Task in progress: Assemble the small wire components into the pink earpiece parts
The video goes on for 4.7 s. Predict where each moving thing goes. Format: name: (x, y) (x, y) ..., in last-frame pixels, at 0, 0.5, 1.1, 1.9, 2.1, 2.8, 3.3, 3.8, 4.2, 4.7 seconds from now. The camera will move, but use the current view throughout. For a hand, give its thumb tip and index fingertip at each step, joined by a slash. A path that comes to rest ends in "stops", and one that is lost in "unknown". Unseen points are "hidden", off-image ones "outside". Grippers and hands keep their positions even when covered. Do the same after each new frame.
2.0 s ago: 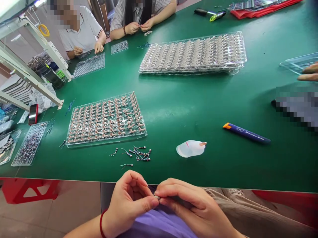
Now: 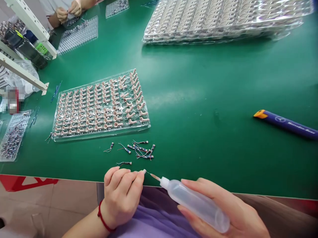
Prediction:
translucent glue bottle with needle tip: (195, 203) (195, 203) (196, 203) (207, 158) stops
pink earpiece shell: (144, 172) (144, 172) (144, 172) (143, 196) (145, 200) (146, 196) (146, 194) (146, 195) (147, 201) (148, 200)
left hand: (139, 176)/(146, 174) (139, 176)/(147, 174) (139, 176)/(146, 174) (143, 200)/(147, 197) (148, 200)/(149, 203) (148, 193)/(151, 200) (148, 191)/(150, 200) (149, 193)/(150, 200) (151, 208)/(151, 204) (150, 208)/(149, 202)
right hand: (183, 205)/(182, 185) (183, 205)/(182, 185) (183, 204)/(182, 186) (193, 162)/(200, 147) (203, 177)/(235, 168) (156, 196)/(148, 196) (156, 196)/(148, 196) (156, 195)/(149, 196) (159, 202)/(153, 206) (163, 196)/(157, 199)

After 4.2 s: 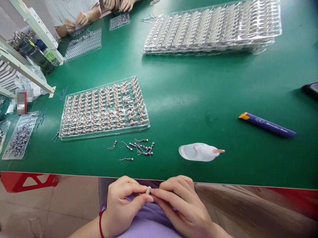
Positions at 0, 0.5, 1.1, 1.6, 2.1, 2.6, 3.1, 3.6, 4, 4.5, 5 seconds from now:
pink earpiece shell: (149, 190) (149, 189) (129, 105) (120, 93) hidden hidden hidden hidden hidden hidden hidden
pink earpiece shell: hidden hidden hidden hidden hidden (121, 89) (124, 96) (150, 178) (149, 182) (143, 178) (145, 182)
small wired circuit component: hidden hidden (148, 146) (152, 153) (152, 153) (153, 153) (155, 157) (155, 179) (154, 183) (160, 185) (159, 183)
left hand: (152, 197)/(152, 193) (151, 196)/(150, 191) (128, 108)/(132, 103) (120, 95)/(122, 91) (122, 96)/(119, 99) (123, 90)/(119, 96) (124, 97)/(123, 102) (154, 183)/(151, 176) (148, 184)/(146, 182) (142, 181)/(137, 176) (143, 185)/(139, 181)
right hand: (159, 191)/(154, 195) (163, 186)/(157, 188) (158, 149)/(146, 145) (163, 158)/(155, 153) (162, 158)/(155, 153) (163, 158)/(156, 153) (167, 161)/(159, 157) (165, 180)/(158, 182) (168, 186)/(158, 190) (173, 187)/(171, 192) (174, 187)/(173, 192)

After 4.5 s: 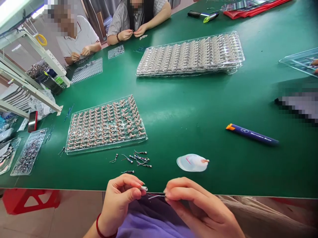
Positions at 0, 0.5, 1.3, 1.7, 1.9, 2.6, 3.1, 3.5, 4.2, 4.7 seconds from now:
pink earpiece shell: (144, 189) (146, 194) (146, 191) (145, 191) (145, 193) (149, 195) (151, 198) (155, 200) (156, 201) (154, 203)
left hand: (142, 192)/(139, 188) (144, 196)/(140, 192) (144, 194)/(140, 191) (144, 194)/(140, 191) (144, 195)/(140, 192) (148, 199)/(144, 196) (156, 205)/(154, 195) (160, 201)/(157, 202) (160, 200)/(156, 202) (157, 195)/(152, 199)
right hand: (172, 198)/(168, 202) (173, 198)/(170, 202) (179, 212)/(165, 210) unknown

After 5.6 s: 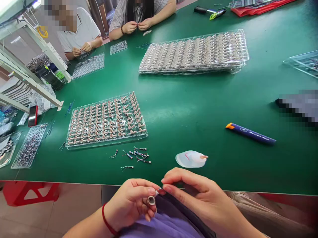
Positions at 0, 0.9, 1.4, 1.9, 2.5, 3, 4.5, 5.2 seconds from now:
translucent glue bottle with needle tip: (191, 159) (191, 159) (191, 159) (191, 159) (191, 159) (191, 159) (191, 159) (188, 192)
pink earpiece shell: (152, 198) (154, 197) (154, 200) (153, 200) (157, 195) (158, 195) (152, 184) (148, 173)
left hand: (157, 191)/(160, 192) (160, 192)/(158, 199) (158, 190)/(154, 194) (157, 189)/(152, 194) (158, 191)/(154, 194) (160, 197)/(158, 198) (149, 185)/(152, 184) (144, 174)/(148, 174)
right hand: (163, 184)/(163, 190) (170, 194)/(162, 195) (167, 188)/(165, 194) (161, 191)/(160, 197) (162, 192)/(158, 197) (166, 194)/(163, 198) (189, 178)/(208, 169) (185, 197)/(184, 181)

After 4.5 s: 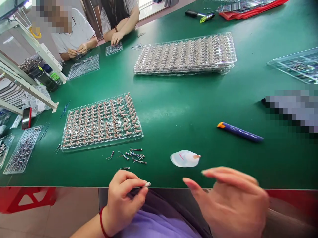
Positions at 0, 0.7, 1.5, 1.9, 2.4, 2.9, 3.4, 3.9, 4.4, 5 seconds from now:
translucent glue bottle with needle tip: (185, 159) (182, 191) (183, 196) (186, 197) (182, 157) stops
pink earpiece shell: (147, 185) (144, 174) (144, 173) (144, 173) (147, 197) (150, 196) stops
left hand: (145, 186)/(147, 185) (140, 175)/(144, 175) (141, 175)/(145, 175) (141, 175)/(145, 175) (148, 199)/(149, 200) (151, 196)/(152, 201) (151, 193)/(152, 200) (151, 192)/(152, 199) (152, 191)/(152, 197) (153, 201)/(153, 199)
right hand: (183, 178)/(201, 168) (180, 197)/(179, 181) (180, 202)/(176, 182) (182, 203)/(180, 184) (174, 163)/(180, 147) (160, 196)/(153, 198) (158, 195)/(152, 197) (158, 195)/(152, 197) (159, 194)/(152, 196) (162, 195)/(154, 197)

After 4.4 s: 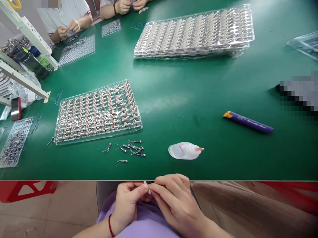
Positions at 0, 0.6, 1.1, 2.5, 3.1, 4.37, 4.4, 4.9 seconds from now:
pink earpiece shell: (147, 187) (148, 190) (121, 136) (115, 92) hidden hidden hidden hidden
pink earpiece shell: hidden hidden hidden hidden (115, 92) (134, 180) (134, 181) (139, 185)
small wired circuit component: hidden hidden (137, 156) (140, 158) (139, 158) (147, 183) (147, 183) (150, 185)
left hand: (149, 185)/(149, 190) (150, 196)/(151, 192) (119, 140)/(122, 136) (115, 91)/(113, 95) (116, 92)/(114, 95) (138, 187)/(132, 176) (139, 188)/(133, 176) (147, 190)/(145, 181)
right hand: (157, 187)/(149, 189) (160, 190)/(152, 191) (145, 158)/(140, 158) (151, 161)/(145, 161) (150, 161)/(145, 160) (162, 188)/(154, 193) (162, 188)/(155, 193) (161, 189)/(158, 194)

